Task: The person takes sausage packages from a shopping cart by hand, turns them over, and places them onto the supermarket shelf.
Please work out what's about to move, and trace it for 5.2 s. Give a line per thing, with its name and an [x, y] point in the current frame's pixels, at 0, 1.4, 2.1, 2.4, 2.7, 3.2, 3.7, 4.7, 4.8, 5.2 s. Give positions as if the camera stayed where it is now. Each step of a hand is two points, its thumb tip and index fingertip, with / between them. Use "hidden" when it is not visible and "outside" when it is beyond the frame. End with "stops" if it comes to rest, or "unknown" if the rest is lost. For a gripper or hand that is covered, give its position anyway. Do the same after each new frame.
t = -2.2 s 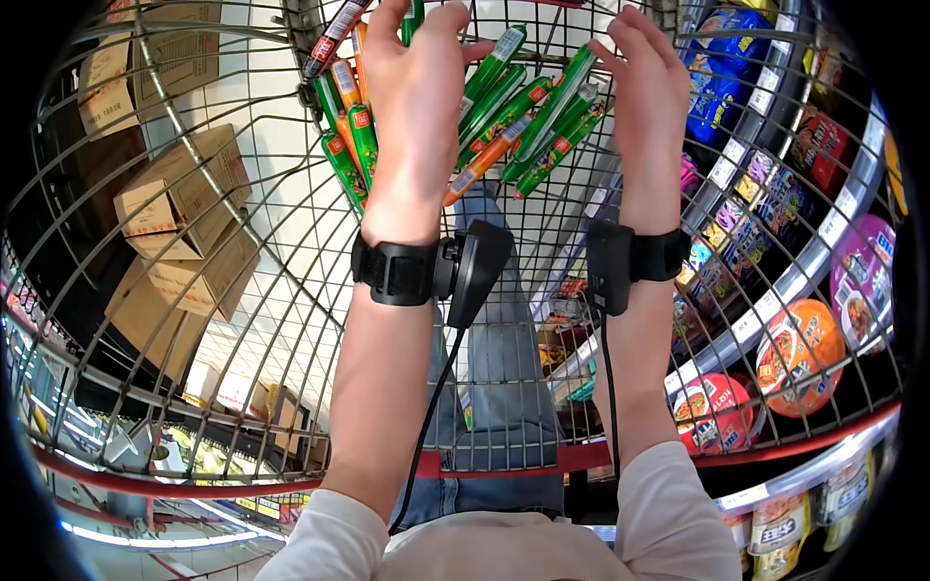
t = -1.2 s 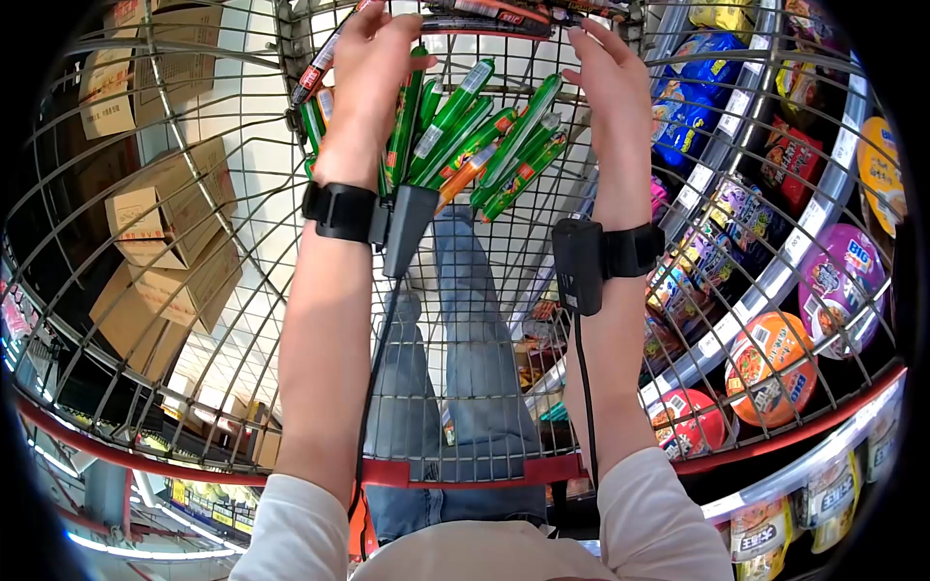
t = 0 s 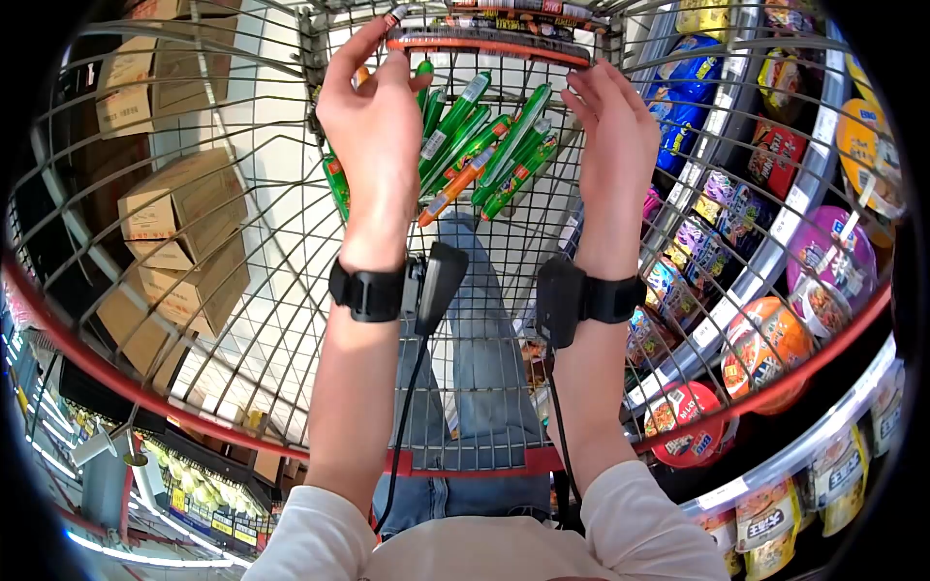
black sausage stick with orange seam: [491, 45] outside outside outside outside outside outside outside stops
right hand: [599, 66]/[592, 61] outside outside outside outside outside outside outside stops

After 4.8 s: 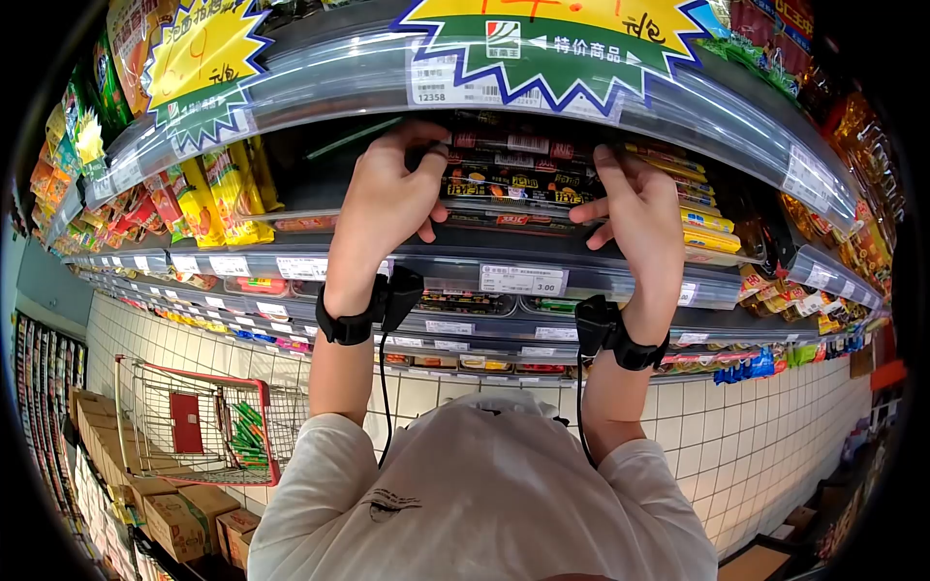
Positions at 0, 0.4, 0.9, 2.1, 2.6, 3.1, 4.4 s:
left hand: [442, 146]/[446, 142] [442, 155]/[444, 141] [440, 180]/[445, 164] [202, 462]/[205, 461] [188, 535]/[190, 532] [165, 488]/[170, 484] [219, 443]/[223, 449]
right hand: [605, 142]/[594, 152] [584, 145]/[581, 149] [592, 149]/[591, 145] [210, 405]/[205, 387] [139, 477]/[135, 468] [134, 424]/[137, 422] [206, 411]/[212, 410]

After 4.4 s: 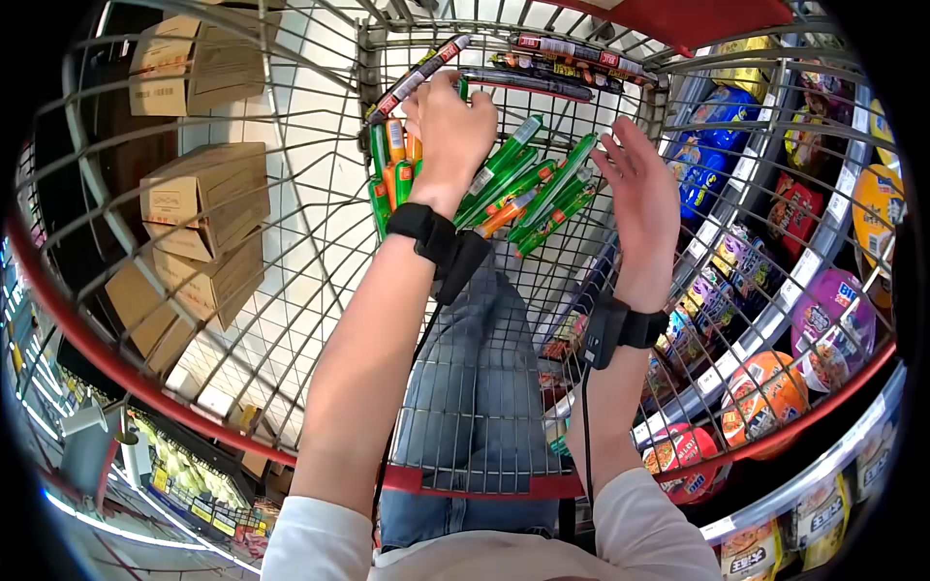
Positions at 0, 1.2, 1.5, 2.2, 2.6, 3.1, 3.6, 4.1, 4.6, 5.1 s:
black sausage stick with orange seam: [529, 84] [567, 112] [660, 259] hidden hidden hidden hidden outside outside outside
left hand: [480, 87]/[451, 71] [472, 78]/[464, 77] [501, 185]/[494, 160] unknown
right hand: [637, 128]/[622, 118] [674, 142]/[650, 132] [755, 320]/[740, 268] unknown

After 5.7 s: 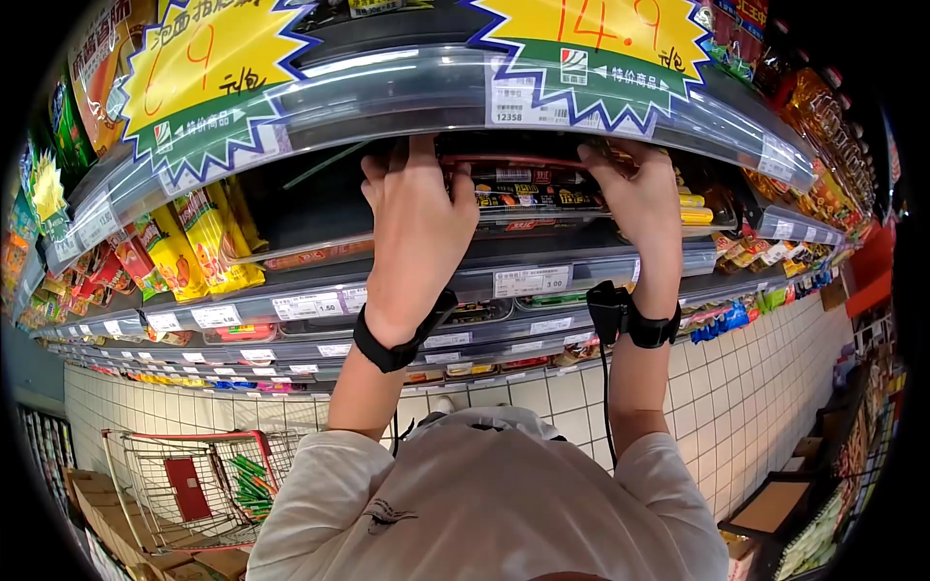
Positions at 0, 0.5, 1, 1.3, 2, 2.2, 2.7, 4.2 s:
left hand: [461, 162]/[446, 127] [458, 163]/[451, 147] [466, 178]/[458, 170] [482, 254]/[470, 245] [311, 480]/[311, 474] [253, 535]/[256, 531] outside [219, 494]/[223, 492]
right hand: [588, 145]/[595, 131] [560, 167]/[567, 152] [645, 172]/[635, 158] [682, 230]/[667, 213] [458, 405]/[444, 377] [320, 481]/[309, 459] [195, 564]/[190, 556] [211, 466]/[214, 464]

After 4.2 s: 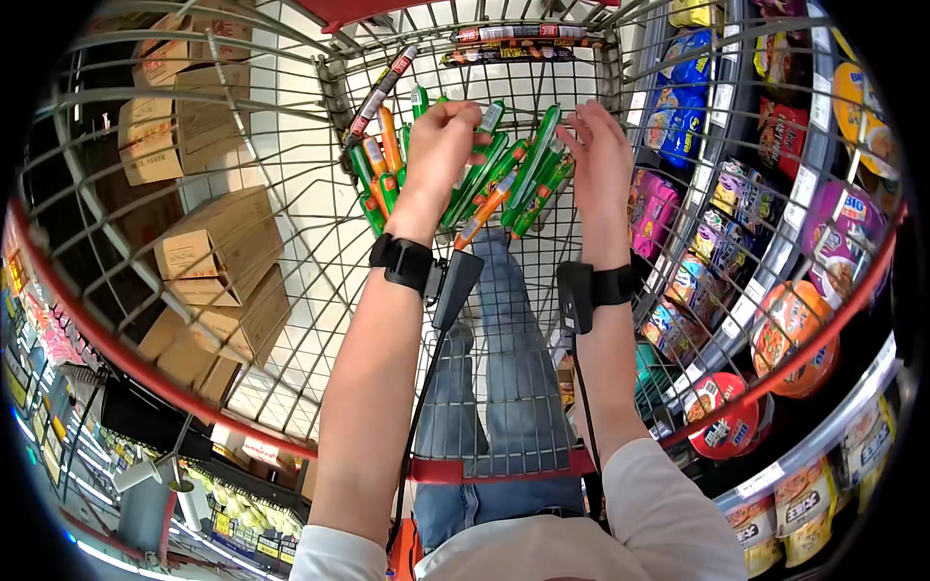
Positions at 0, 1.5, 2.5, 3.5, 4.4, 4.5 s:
black sausage stick with orange seam: [509, 55] [627, 114] outside outside outside outside
left hand: [476, 106]/[477, 103] [455, 199]/[372, 68] outside outside outside outside
right hand: [589, 107]/[584, 101] [766, 205]/[754, 152] outside outside outside outside

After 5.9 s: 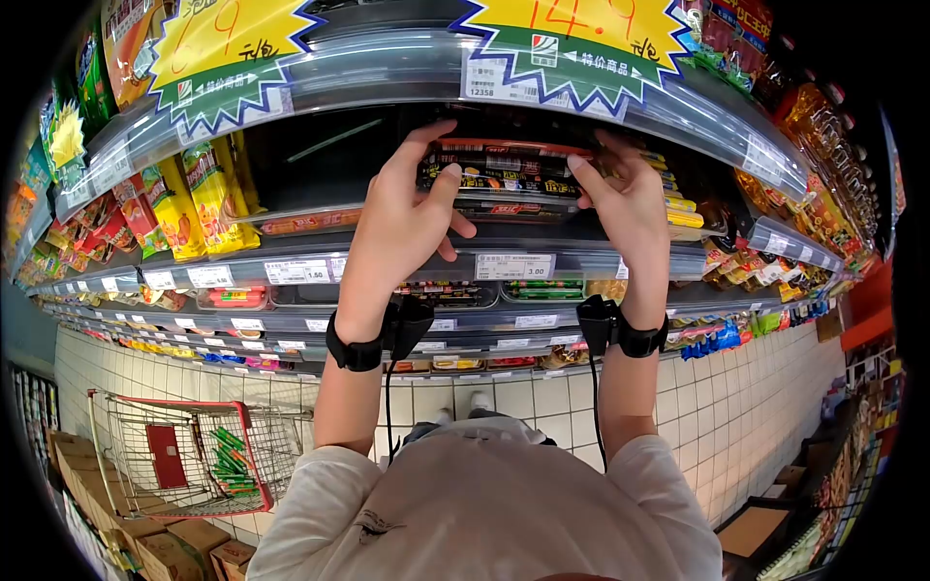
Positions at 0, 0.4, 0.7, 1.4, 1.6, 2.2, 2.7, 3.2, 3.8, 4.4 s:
left hand: [463, 165]/[456, 125] [469, 152]/[460, 131] [488, 157]/[480, 152] [430, 184]/[431, 189] [360, 246]/[367, 248] [203, 505]/[226, 506] outside [188, 565]/[193, 564] [180, 476]/[184, 478] [189, 462]/[195, 469]
right hand: [575, 156]/[600, 133] [576, 146]/[583, 133] [552, 162]/[558, 145] [638, 159]/[627, 147] [615, 190]/[593, 173] [243, 411]/[240, 403] [189, 547]/[188, 541] [156, 514]/[157, 509] [162, 449]/[168, 443] [180, 434]/[185, 427]

